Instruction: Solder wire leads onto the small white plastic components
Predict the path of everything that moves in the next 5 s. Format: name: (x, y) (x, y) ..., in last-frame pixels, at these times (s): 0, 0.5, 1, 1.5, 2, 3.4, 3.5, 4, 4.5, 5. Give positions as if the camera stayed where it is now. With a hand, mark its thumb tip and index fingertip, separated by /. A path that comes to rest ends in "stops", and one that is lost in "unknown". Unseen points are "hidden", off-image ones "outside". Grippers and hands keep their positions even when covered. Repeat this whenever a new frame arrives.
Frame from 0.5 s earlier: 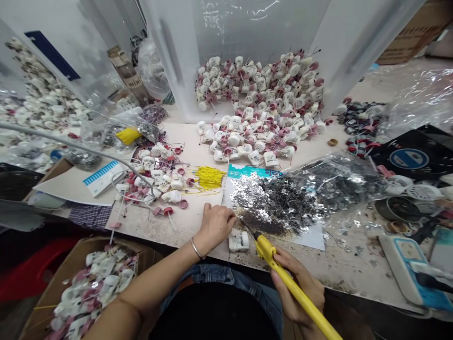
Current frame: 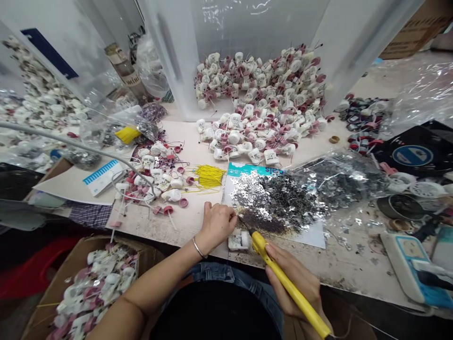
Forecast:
yellow soldering iron: (279, 273) (261, 254) (270, 214) (254, 223) (258, 225) (285, 257) (283, 250) (277, 246) (295, 271) (288, 280)
left hand: (235, 216)/(233, 222) (234, 216)/(233, 222) (229, 218)/(226, 221) (212, 189)/(214, 192) (244, 214)/(249, 216) (239, 211)/(238, 216) (240, 216)/(240, 220) stops
right hand: (273, 268)/(269, 249) (252, 246)/(250, 246) (267, 214)/(261, 207) (254, 226)/(247, 221) (254, 222)/(250, 220) (273, 244)/(270, 244) (270, 240)/(269, 242) (270, 237)/(263, 235) (280, 258)/(285, 246) (279, 273)/(275, 255)

